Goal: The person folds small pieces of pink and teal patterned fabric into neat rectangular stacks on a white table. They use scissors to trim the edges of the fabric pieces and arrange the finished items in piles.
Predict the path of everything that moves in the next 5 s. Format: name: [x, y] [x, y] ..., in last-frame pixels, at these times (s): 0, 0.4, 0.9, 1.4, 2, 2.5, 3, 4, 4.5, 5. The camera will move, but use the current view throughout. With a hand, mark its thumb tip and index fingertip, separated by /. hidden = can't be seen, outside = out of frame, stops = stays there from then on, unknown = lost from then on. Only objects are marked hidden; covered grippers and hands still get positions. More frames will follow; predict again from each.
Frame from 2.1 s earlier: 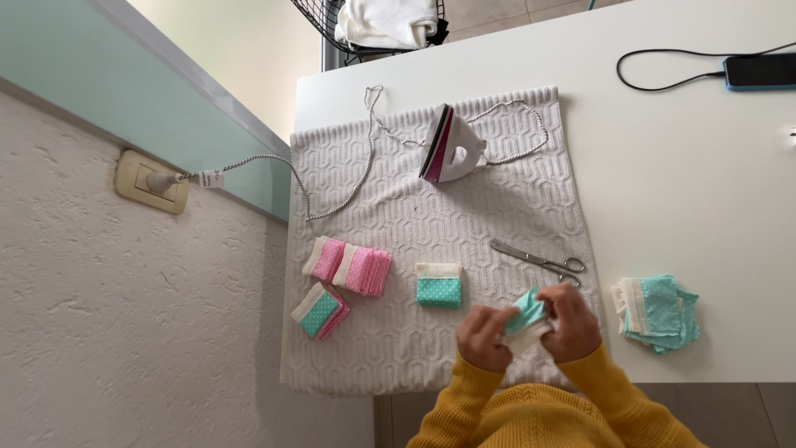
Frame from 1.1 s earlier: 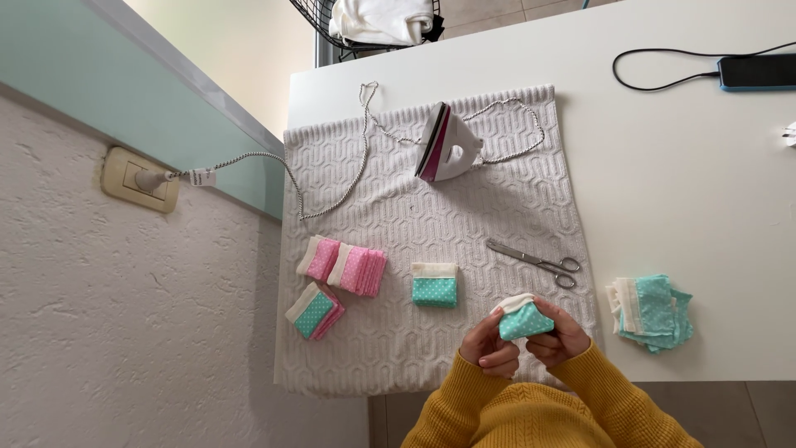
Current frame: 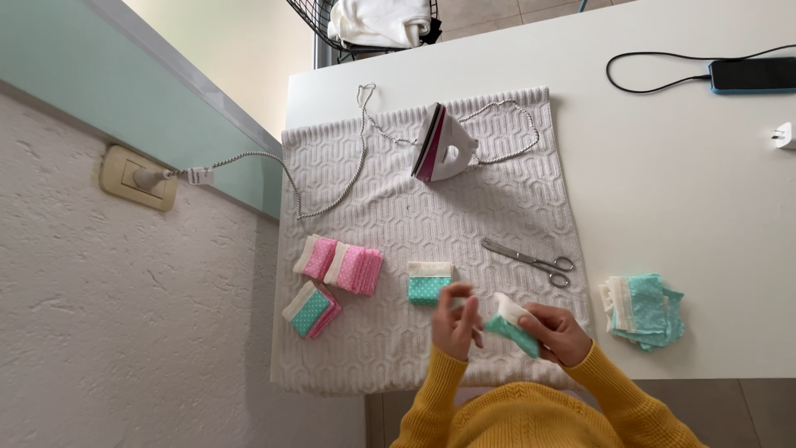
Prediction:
teal dotted pouch with cream band: [514, 326] [499, 312] [506, 310] [509, 311] [515, 312] [509, 322] [499, 314] [432, 286] [437, 279] [437, 279]
left hand: [479, 305]/[484, 305] [479, 312]/[481, 312] [484, 315]/[481, 312] [489, 321]/[479, 308] [518, 324]/[492, 296] [507, 315]/[503, 305] [476, 301]/[482, 302] [418, 276]/[413, 277] [462, 283]/[445, 257] [523, 301]/[525, 275]
right hand: [526, 324]/[516, 329] [525, 330]/[513, 328] [537, 314]/[531, 307] [531, 317]/[527, 311] [528, 321]/[531, 316] [517, 321]/[525, 309] [526, 305]/[512, 301] [436, 274]/[449, 271] [532, 312]/[540, 295] [648, 285]/[642, 268]

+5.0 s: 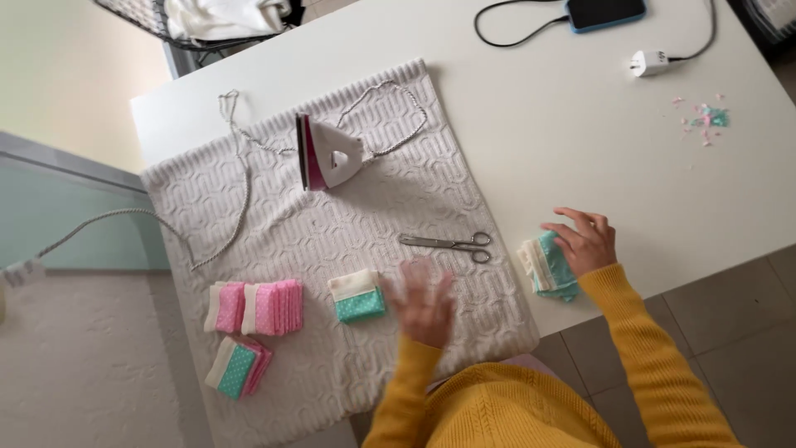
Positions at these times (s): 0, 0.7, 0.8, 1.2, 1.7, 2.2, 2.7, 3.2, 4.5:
teal dotted pouch with cream band: [556, 259] [524, 263] [512, 265] [487, 280] [464, 259] [452, 277] [443, 293] [457, 291] [476, 291]
left hand: [450, 293]/[445, 268] [505, 287]/[504, 272] [502, 287]/[497, 271] [484, 285]/[480, 277] [464, 280]/[460, 273] [443, 276]/[433, 284] [441, 274]/[429, 262] [443, 284]/[437, 290] [463, 308]/[470, 303]
right hand: [558, 241]/[550, 227] [521, 251]/[522, 249] [513, 251]/[513, 249] [489, 253]/[489, 249] [473, 284]/[486, 272] [459, 293]/[466, 288] [451, 311]/[459, 304] [460, 292]/[469, 283] [468, 281]/[466, 264]

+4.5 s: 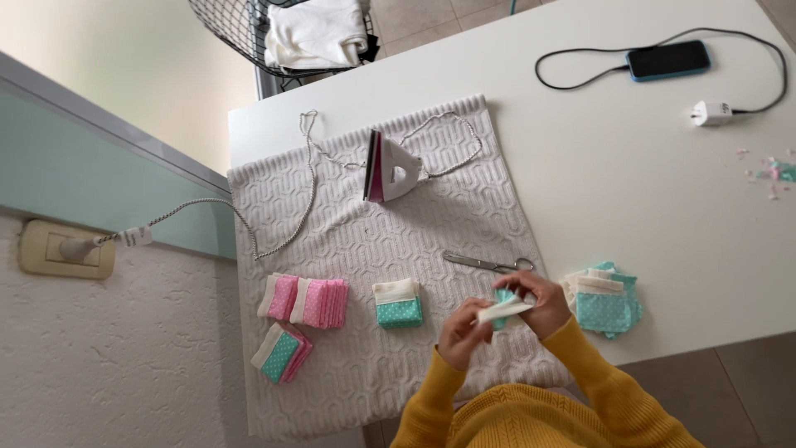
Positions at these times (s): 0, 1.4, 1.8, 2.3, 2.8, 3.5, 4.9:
teal dotted pouch with cream band: [505, 309] [489, 323] [505, 341] [519, 353] [491, 317] stops
left hand: [490, 322]/[497, 319] [452, 304]/[469, 318] [481, 332]/[484, 313] [484, 332]/[489, 323] [466, 308]/[464, 297] [456, 310]/[460, 307] [456, 298]/[463, 300]
right hand: [499, 299]/[498, 283] [510, 311]/[498, 328] [517, 295]/[492, 322] [522, 325]/[495, 328] [510, 318]/[503, 330] [507, 302]/[498, 293] [495, 292]/[500, 300]

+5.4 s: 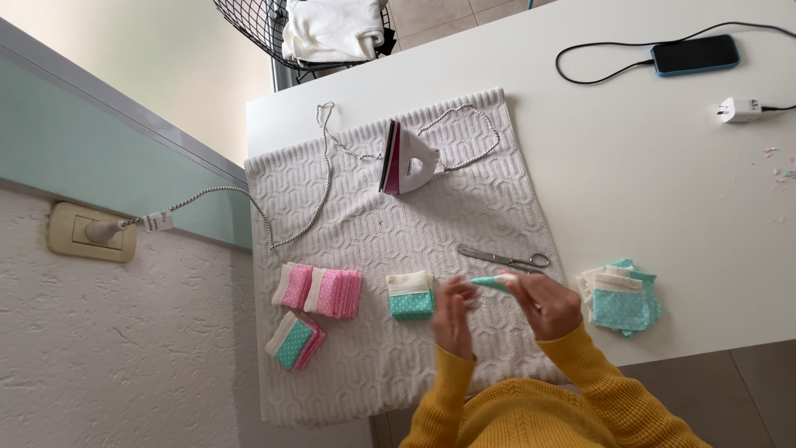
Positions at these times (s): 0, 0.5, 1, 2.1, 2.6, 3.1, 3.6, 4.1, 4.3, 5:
teal dotted pouch with cream band: [493, 284] [492, 302] [476, 300] [429, 297] [350, 342] [334, 333] [335, 344] stops
stack of teal and cream pouches: [412, 300] [412, 300] [412, 300] [429, 303] [353, 347] [336, 338] [339, 348] stops
teal dotted pouch with cream band: [618, 302] [618, 302] [618, 302] [618, 302] [618, 302] [618, 302] [619, 286] [553, 290] [532, 289] [498, 296]
left hand: [455, 294]/[461, 278] [466, 296]/[475, 278] [444, 291]/[461, 290] [433, 287]/[405, 282] [352, 332]/[348, 331] [342, 336]/[314, 330] [425, 303]/[407, 283] [537, 307]/[536, 299] [511, 299]/[510, 295] [486, 298]/[476, 302]
right hand: [512, 286]/[511, 280] [506, 288]/[512, 273] [484, 284]/[489, 284] [456, 310]/[438, 305] [512, 314]/[493, 310] [563, 316]/[555, 308] [620, 281]/[626, 276] [555, 309]/[551, 301] [540, 307]/[543, 294] [497, 319]/[503, 305]

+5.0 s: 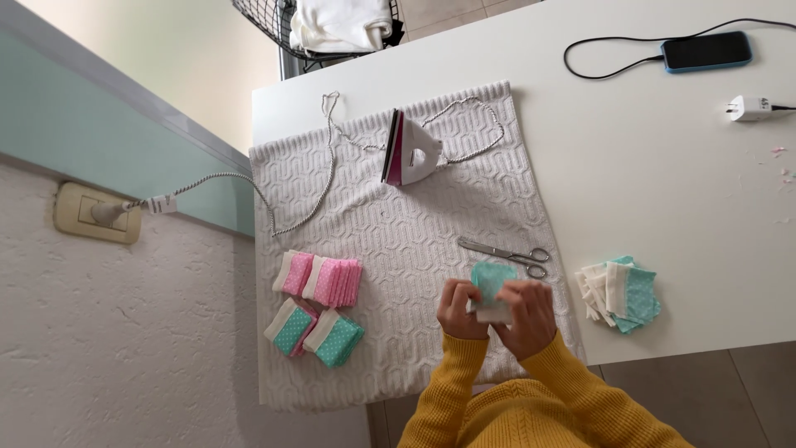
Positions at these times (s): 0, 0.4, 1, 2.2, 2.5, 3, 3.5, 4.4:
teal dotted pouch with cream band: [494, 290] [488, 303] [522, 297] [519, 306] [525, 309] [508, 332] [489, 305] [507, 313]
left hand: [483, 292]/[473, 296] [489, 286]/[471, 280] [509, 311]/[514, 311] [480, 297]/[496, 305] [487, 304]/[510, 317] [483, 302]/[496, 313] [476, 304]/[484, 298] [477, 300]/[485, 301]
right hand: [493, 313]/[499, 299] [489, 318]/[500, 309] [517, 284]/[523, 269] [541, 295]/[534, 315] [544, 290]/[543, 317] [524, 320]/[517, 325] [507, 316]/[503, 302] [524, 305]/[528, 297]

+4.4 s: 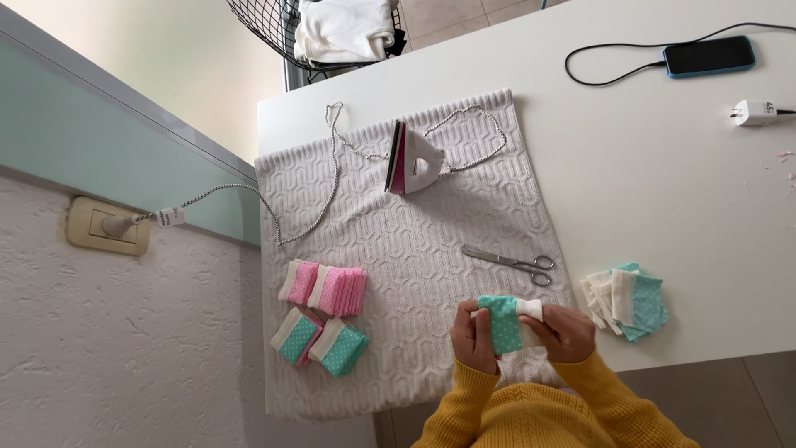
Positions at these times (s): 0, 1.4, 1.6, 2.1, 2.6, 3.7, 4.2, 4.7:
teal dotted pouch with cream band: [510, 324] [455, 341] [378, 348] [343, 345] stops
teal dotted pouch with cream band: [637, 299] [637, 299] [637, 299] [637, 299] [637, 299] [554, 330] [526, 310] [519, 304]
left hand: [480, 310]/[488, 311] [428, 319]/[426, 320] [355, 347]/[353, 347] [343, 350]/[334, 344] [389, 312]/[379, 293] [544, 322]/[547, 309] [516, 315]/[512, 298] [510, 317]/[495, 310]
right hand: [527, 314]/[530, 306] [456, 324]/[453, 288] [396, 331]/[404, 332] [356, 331]/[353, 319] [537, 336]/[538, 329] [559, 311]/[563, 307] [515, 332]/[541, 317] [536, 314]/[545, 305]

